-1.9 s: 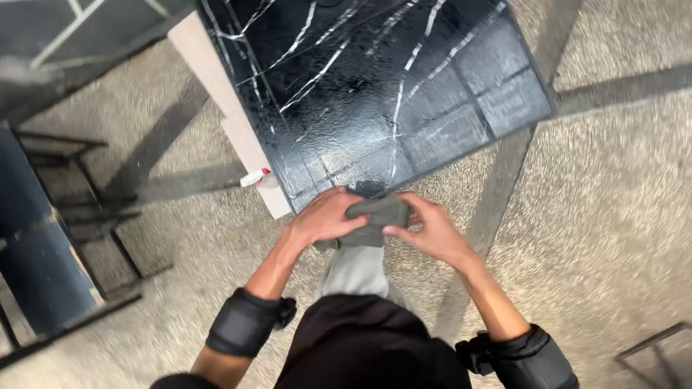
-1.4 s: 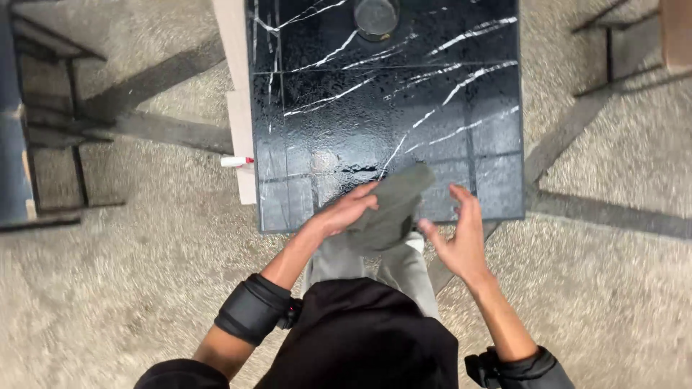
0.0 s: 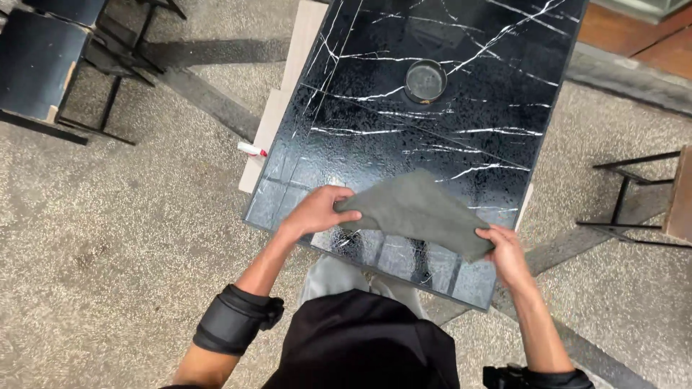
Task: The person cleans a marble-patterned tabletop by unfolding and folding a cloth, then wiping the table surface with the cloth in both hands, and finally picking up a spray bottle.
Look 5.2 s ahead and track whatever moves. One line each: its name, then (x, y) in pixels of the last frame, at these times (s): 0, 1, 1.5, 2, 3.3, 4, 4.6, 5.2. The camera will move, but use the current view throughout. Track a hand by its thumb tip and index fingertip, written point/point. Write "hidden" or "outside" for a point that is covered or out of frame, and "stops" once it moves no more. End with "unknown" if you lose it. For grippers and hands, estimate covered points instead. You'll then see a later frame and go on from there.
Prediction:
grey-green cloth: (416, 211) (367, 176) (380, 183) (373, 190) (376, 132) (363, 169) (366, 127) (363, 177)
left hand: (358, 219)/(352, 209) (358, 193)/(363, 153) (354, 149)/(379, 151) (341, 178)/(354, 123) (331, 59)/(335, 60) (239, 114)/(253, 108) (318, 71)/(319, 72) (292, 199)/(298, 196)
right hand: (482, 230)/(476, 229) (383, 213)/(388, 206) (390, 201)/(393, 187) (421, 194)/(416, 196) (473, 105)/(474, 103) (521, 238)/(513, 239) (453, 112)/(459, 110) (419, 223)/(417, 217)

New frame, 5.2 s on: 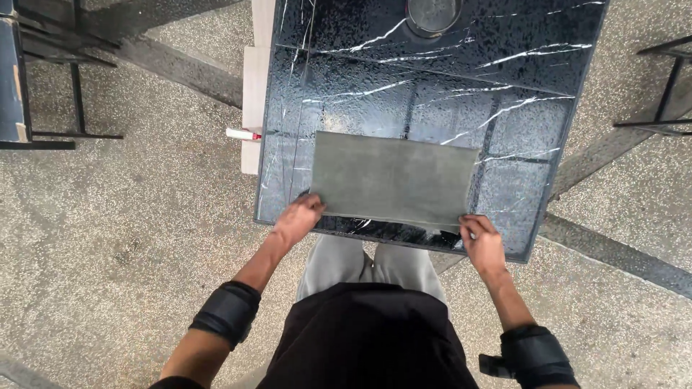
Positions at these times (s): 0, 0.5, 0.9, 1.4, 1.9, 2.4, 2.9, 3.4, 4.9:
grey-green cloth: (394, 179) (388, 186) (389, 183) (382, 182) (446, 162) (412, 161) (408, 164) (423, 175) (421, 187)
left hand: (317, 214)/(323, 208) (315, 222)/(316, 216) (319, 186)/(316, 179) (323, 142)/(326, 139) (346, 129)/(351, 123) (327, 154)/(336, 149) (415, 248)/(422, 240) (449, 256)/(438, 243) (387, 193)/(382, 199)
right hand: (463, 226)/(461, 219) (452, 242)/(451, 230) (450, 221)/(453, 215) (459, 164)/(465, 158) (541, 209)/(548, 198) (427, 254)/(428, 249) (434, 263)/(439, 254) (484, 217)/(495, 199) (452, 155)/(454, 148)

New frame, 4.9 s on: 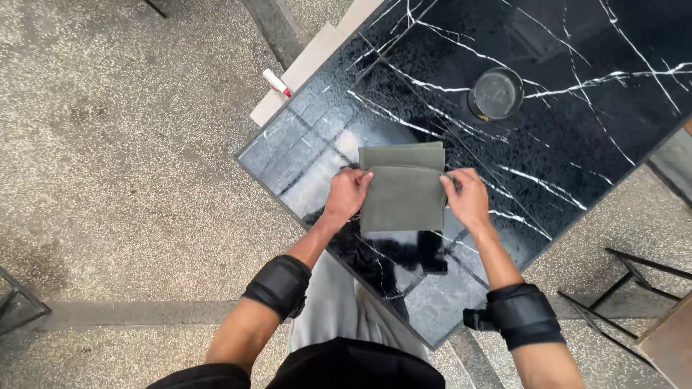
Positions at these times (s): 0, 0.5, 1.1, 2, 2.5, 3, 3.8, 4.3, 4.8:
grey-green cloth: (402, 189) (398, 183) (404, 164) (418, 293) (384, 250) (267, 174) (300, 121) (298, 195) (420, 311)
left hand: (372, 175)/(364, 179) (372, 156)/(360, 154) (399, 177)/(389, 146) (408, 302)/(413, 269) (372, 248)/(383, 220) (259, 174)/(267, 145) (288, 120)/(302, 91) (288, 199)/(299, 169) (409, 311)/(429, 288)
right hand: (442, 178)/(446, 175) (432, 156)/(447, 147) (401, 171)/(408, 143) (411, 298)/(429, 276) (374, 250)/(396, 230) (260, 179)/(283, 156) (291, 123)/(317, 106) (290, 202)/(314, 179) (410, 314)/(438, 300)

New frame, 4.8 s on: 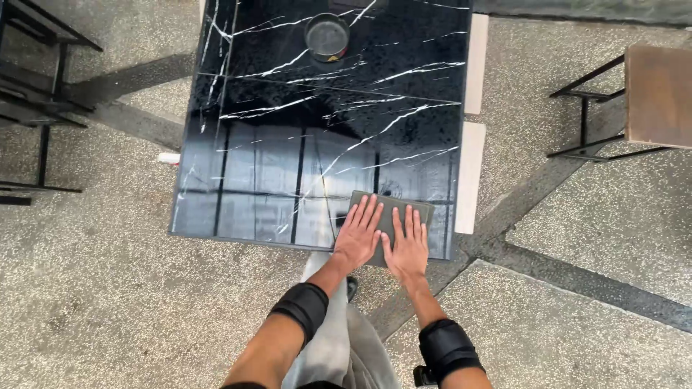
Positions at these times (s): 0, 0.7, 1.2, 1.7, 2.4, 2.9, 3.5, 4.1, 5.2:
grey-green cloth: (387, 225) (431, 153) (450, 106) (456, 89) (463, 41) outside outside outside (324, 99)
left hand: (379, 231)/(380, 202) (425, 154)/(419, 128) (445, 110)/(428, 90) (453, 94)/(430, 87) (460, 44)/(435, 44) outside outside outside (328, 99)/(331, 121)
right hand: (382, 233)/(395, 208) (430, 155)/(435, 130) (450, 109)/(444, 86) (455, 90)/(440, 73) (461, 41)/(443, 30) outside outside outside (325, 99)/(317, 119)

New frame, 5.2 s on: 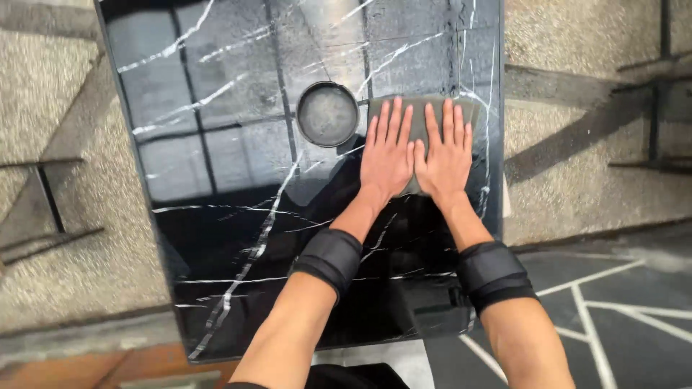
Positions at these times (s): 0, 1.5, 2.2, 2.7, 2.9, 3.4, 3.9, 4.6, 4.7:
grey-green cloth: (419, 143) (354, 211) (417, 243) (450, 233) (441, 199) (412, 94) (399, 12) outside outside
left hand: (411, 144)/(406, 106) (348, 216)/(331, 188) (411, 247)/(399, 217) (447, 237)/(422, 214) (437, 201)/(413, 178) (409, 98)/(385, 72) (396, 21)/(364, 3) outside outside
right hand: (417, 144)/(429, 107) (351, 215)/(349, 181) (415, 248)/(420, 217) (451, 235)/(441, 204) (440, 198)/(432, 169) (414, 95)/(405, 61) (397, 15)/outside outside outside

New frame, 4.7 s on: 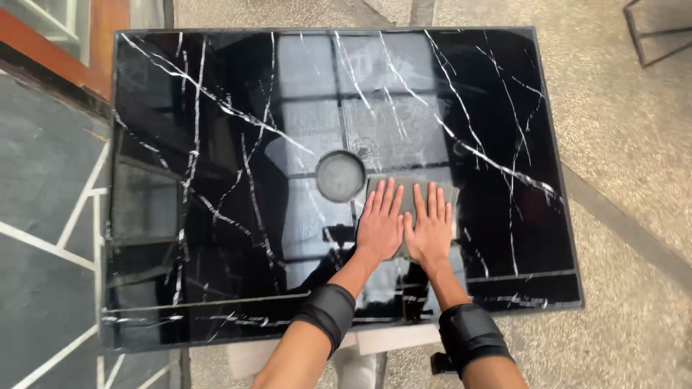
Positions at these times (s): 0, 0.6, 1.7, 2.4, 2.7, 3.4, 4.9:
grey-green cloth: (408, 216) (427, 105) (420, 124) (391, 254) (379, 248) (358, 125) (509, 318)
round black ashtray: (341, 176) (341, 176) (338, 184) (317, 235) (304, 231) (276, 197) (276, 197)
left hand: (402, 215)/(399, 185) (420, 106)/(414, 77) (410, 126)/(403, 97) (381, 256)/(371, 226) (368, 251)/(358, 220) (353, 126)/(338, 101) (501, 320)/(498, 285)
right hand: (405, 215)/(417, 186) (424, 102)/(431, 73) (415, 122)/(420, 93) (384, 253)/(391, 222) (373, 247)/(377, 214) (356, 123)/(354, 95) (508, 320)/(523, 290)

